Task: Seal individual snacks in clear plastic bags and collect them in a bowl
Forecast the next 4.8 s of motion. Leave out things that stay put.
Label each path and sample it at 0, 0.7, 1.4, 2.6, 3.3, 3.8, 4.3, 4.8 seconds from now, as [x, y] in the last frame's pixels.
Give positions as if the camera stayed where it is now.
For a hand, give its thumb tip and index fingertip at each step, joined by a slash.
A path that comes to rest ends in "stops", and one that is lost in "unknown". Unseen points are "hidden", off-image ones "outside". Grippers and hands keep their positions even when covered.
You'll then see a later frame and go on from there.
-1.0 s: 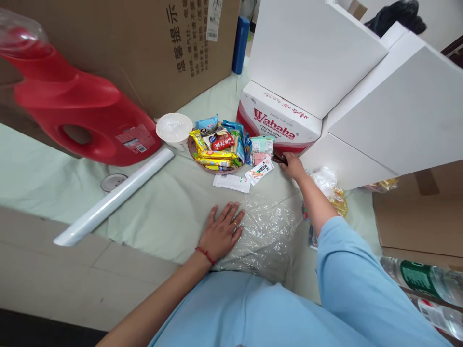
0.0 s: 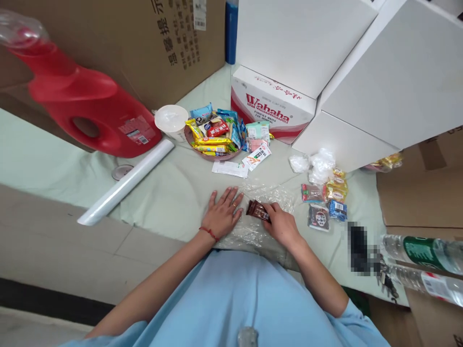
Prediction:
clear plastic wrap sheet: [266, 220] [266, 220] [258, 225] [264, 231] [265, 230] [262, 227] stops
left hand: [241, 209]/[245, 194] [241, 209]/[245, 194] [217, 219]/[233, 209] [230, 239]/[231, 246] [232, 231]/[248, 221] [235, 218]/[243, 203] stops
right hand: [265, 221]/[262, 204] [263, 221]/[259, 204] [281, 254]/[273, 251] [288, 252]/[280, 247] [262, 191]/[256, 189] [258, 225]/[256, 206] [255, 223]/[254, 204] [261, 222]/[260, 206]

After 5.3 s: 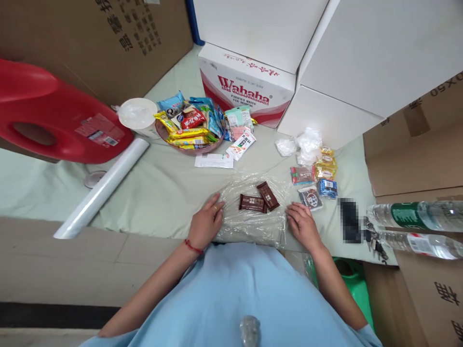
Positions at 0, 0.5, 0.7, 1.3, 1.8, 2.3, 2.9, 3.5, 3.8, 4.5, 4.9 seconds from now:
clear plastic wrap sheet: [255, 212] [255, 212] [255, 212] [255, 212] [255, 212] [251, 211] [250, 210] [249, 199] [254, 197] [247, 197] [238, 204]
brown snack bar: [252, 203] [252, 203] [252, 203] [248, 204] [244, 206] [252, 205] [252, 205] [252, 205] [252, 205] [252, 205] [241, 204]
brown snack bar: [268, 196] [268, 195] [265, 193] [250, 200] [246, 203] [252, 203] [252, 203] [252, 203] [252, 203] [252, 203] [241, 202]
left hand: [219, 212]/[226, 204] [216, 219]/[223, 213] [221, 214]/[223, 207] [218, 215]/[220, 206] [213, 218]/[220, 206] [227, 205]/[223, 202] [224, 190]/[225, 193] [210, 224]/[215, 221] [236, 217]/[245, 209] [233, 193]/[226, 184] [228, 193]/[226, 191]
right hand: [291, 218]/[283, 213] [277, 208]/[277, 201] [263, 200]/[269, 191] [253, 210]/[250, 194] [250, 212]/[246, 198] [272, 249]/[262, 236] [274, 235]/[267, 234] [277, 195]/[273, 195] [277, 193]/[273, 193] [253, 183]/[252, 171] [249, 213]/[238, 210]

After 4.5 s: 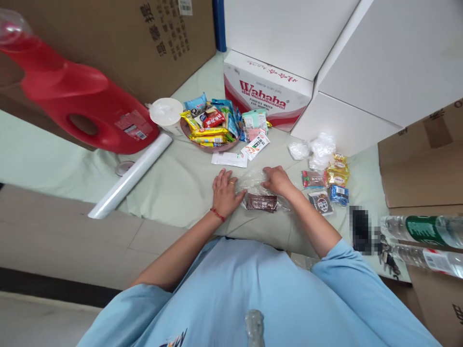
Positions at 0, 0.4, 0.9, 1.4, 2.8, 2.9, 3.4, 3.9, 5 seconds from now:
clear plastic wrap sheet: [259, 195] [253, 201] [265, 201] [271, 207] [306, 194] stops
brown snack bar: [261, 203] [252, 201] [262, 201] [271, 208] [306, 195] stops
brown snack bar: [261, 201] [252, 200] [262, 200] [271, 206] [306, 194] stops
clear plastic wrap sheet: [299, 149] [299, 149] [299, 149] [299, 149] [299, 149] [299, 149] [298, 150] [276, 185] [299, 219]
crumpled plastic wrap wad: hidden hidden hidden hidden hidden hidden hidden [274, 182] [312, 183]
left hand: [244, 190]/[239, 181] [240, 190]/[238, 188] [257, 206]/[261, 196] [259, 212]/[266, 198] [234, 212]/[237, 211] [234, 212]/[238, 211] [234, 212]/[238, 211] [240, 198]/[241, 191] [295, 212]/[288, 209]
right hand: [264, 182]/[264, 171] [259, 211]/[249, 207] [262, 216]/[252, 211] [287, 212]/[285, 211] [314, 188]/[307, 187] [313, 189]/[307, 188] [305, 154]/[306, 150] [280, 190]/[281, 189] [314, 218]/[310, 218]

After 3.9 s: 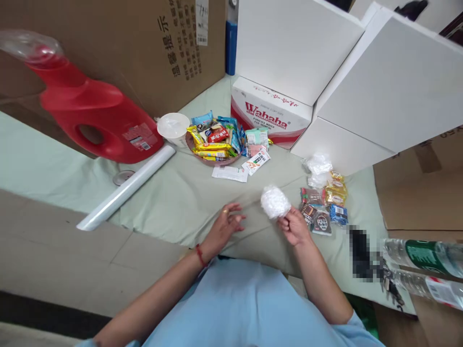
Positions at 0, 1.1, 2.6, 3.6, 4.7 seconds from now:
clear plastic wrap sheet: [276, 203] [299, 241] [244, 216] [254, 209] [256, 211]
crumpled plastic wrap wad: [273, 199] [314, 204] stops
left hand: [240, 216]/[241, 208] [295, 233]/[288, 229] [217, 197]/[213, 200] [218, 196]/[211, 200] [207, 220]/[220, 216]
right hand: [280, 208]/[281, 207] [314, 240]/[310, 240] [273, 229]/[269, 230] [300, 224]/[302, 232] [269, 245]/[263, 247]

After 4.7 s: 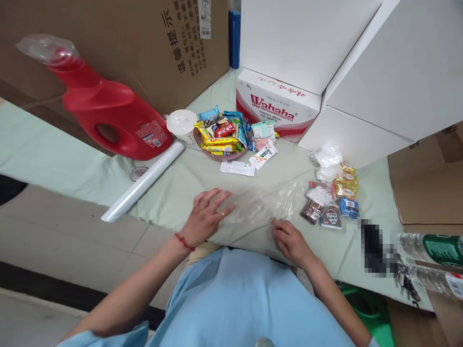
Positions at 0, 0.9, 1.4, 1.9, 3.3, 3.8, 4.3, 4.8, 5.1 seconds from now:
clear plastic wrap sheet: [264, 204] [288, 205] [274, 190] [255, 206] [271, 205] [262, 215] [257, 216] stops
pink snack packet: [261, 143] [261, 143] [261, 143] [261, 143] [261, 143] [261, 143] [266, 148] [271, 153] [258, 160]
white snack packet with orange print: [263, 154] [263, 154] [263, 154] [263, 154] [263, 154] [263, 154] [263, 154] [269, 171] [269, 181]
left hand: [217, 212]/[229, 208] [323, 233]/[327, 224] [247, 185]/[246, 186] [224, 195]/[223, 214] [239, 201]/[243, 195] [239, 201]/[242, 187] stops

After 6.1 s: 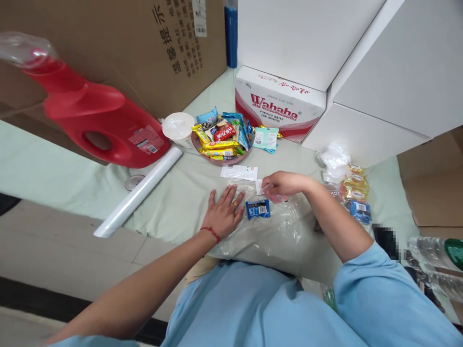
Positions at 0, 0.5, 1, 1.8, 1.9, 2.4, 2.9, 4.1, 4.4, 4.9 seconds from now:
clear plastic wrap sheet: [266, 229] [266, 229] [266, 229] [266, 229] [266, 229] [266, 229] [255, 221] [255, 208] [264, 213] [266, 213]
pink snack packet: [276, 196] [250, 209] [254, 214] [253, 215] [254, 213] [260, 214] [260, 214] [264, 211] [257, 212] [257, 211]
small blue snack packet: [258, 208] [258, 208] [258, 208] [258, 208] [258, 208] [258, 208] [258, 208] [266, 222] hidden hidden
left hand: [243, 208]/[245, 192] [241, 209]/[245, 193] [242, 208]/[245, 192] [241, 208]/[245, 193] [241, 208]/[245, 192] [235, 207]/[238, 190] [224, 247]/[236, 234] [250, 224]/[263, 215] [233, 223]/[245, 219] [247, 213]/[246, 215]
right hand: [270, 193]/[265, 196] [253, 222]/[244, 198] [263, 220]/[258, 210] [257, 222]/[254, 207] [260, 223]/[256, 203] [282, 263]/[276, 255] [292, 226]/[287, 228] [262, 197]/[258, 198] [262, 225]/[257, 225] [257, 224]/[254, 220]

